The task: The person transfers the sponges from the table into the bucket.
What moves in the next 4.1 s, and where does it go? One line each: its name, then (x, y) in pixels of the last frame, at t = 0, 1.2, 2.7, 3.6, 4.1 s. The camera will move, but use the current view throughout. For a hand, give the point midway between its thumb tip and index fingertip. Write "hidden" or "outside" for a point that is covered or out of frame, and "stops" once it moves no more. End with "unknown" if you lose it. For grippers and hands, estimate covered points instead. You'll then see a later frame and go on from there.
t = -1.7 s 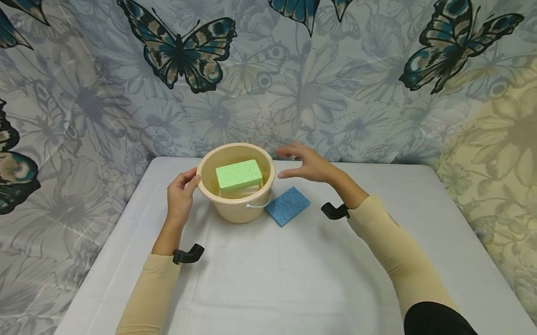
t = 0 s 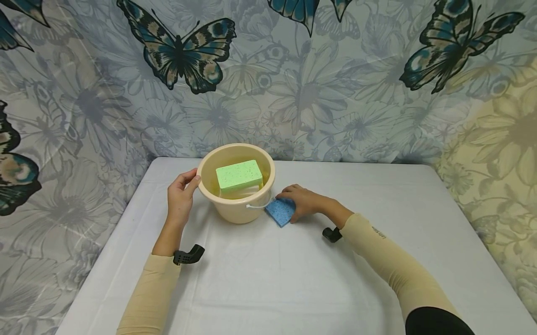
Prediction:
blue sponge: (286, 207) (300, 179) (286, 144) (252, 146) (235, 163)
right hand: (290, 211) (305, 179) (291, 145) (256, 147) (241, 164)

